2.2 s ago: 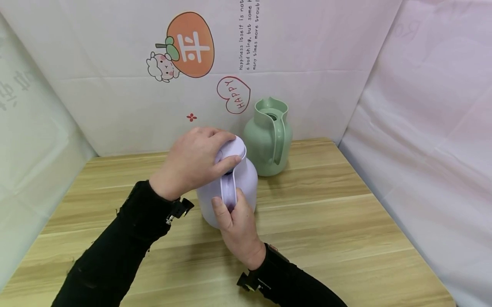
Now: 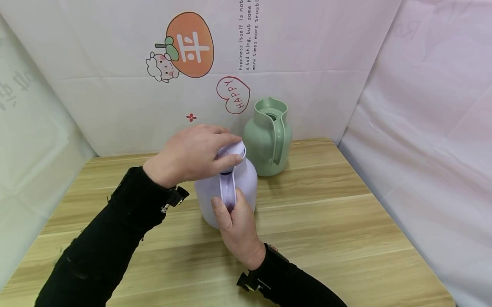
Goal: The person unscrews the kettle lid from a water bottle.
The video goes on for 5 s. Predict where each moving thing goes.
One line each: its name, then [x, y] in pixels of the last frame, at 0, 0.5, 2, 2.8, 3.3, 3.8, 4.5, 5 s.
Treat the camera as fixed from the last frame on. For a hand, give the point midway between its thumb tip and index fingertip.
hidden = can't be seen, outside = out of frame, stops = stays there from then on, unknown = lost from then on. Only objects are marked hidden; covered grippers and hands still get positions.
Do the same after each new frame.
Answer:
left hand: [245, 152] [246, 151] [237, 150] [239, 155] [234, 161] [229, 161] [239, 151] [236, 150]

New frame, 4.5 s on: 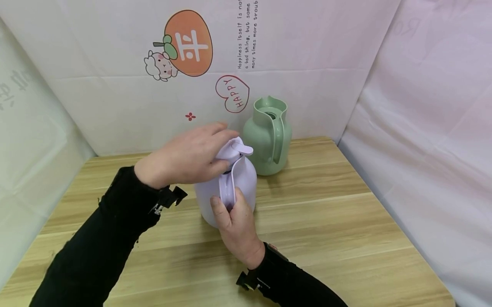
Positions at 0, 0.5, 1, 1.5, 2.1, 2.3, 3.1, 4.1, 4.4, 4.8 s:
left hand: [237, 151] [235, 150] [237, 150] [232, 154] [230, 157] [229, 158] [230, 150] stops

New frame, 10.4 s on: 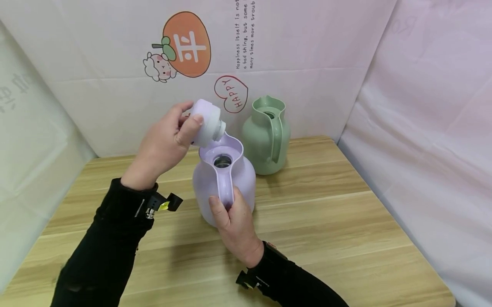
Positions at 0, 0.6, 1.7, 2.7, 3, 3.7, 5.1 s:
purple kettle: [224, 182] [223, 181] [218, 176] [198, 163] [193, 159] [183, 150] [179, 144]
purple and gray kettle lid: [206, 122] [179, 134] [163, 165] [151, 169] [143, 170] [140, 172] [149, 167]
left hand: [203, 110] [176, 125] [161, 161] [156, 175] [150, 177] [144, 180] [152, 174]
right hand: [218, 195] [218, 196] [213, 190] [192, 173] [187, 168] [178, 156] [172, 148]

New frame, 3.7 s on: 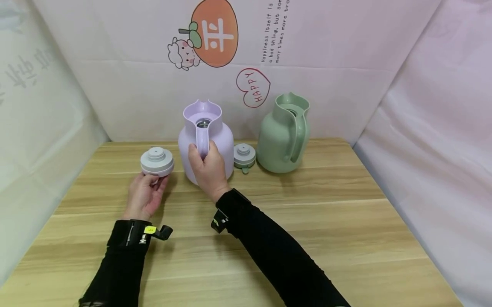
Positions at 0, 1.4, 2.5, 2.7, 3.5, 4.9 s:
purple and gray kettle lid: [157, 161] [165, 156] [167, 159] stops
left hand: [160, 170] [167, 164] [169, 167] [169, 167] [172, 176] [172, 176]
right hand: [200, 148] [194, 140] stops

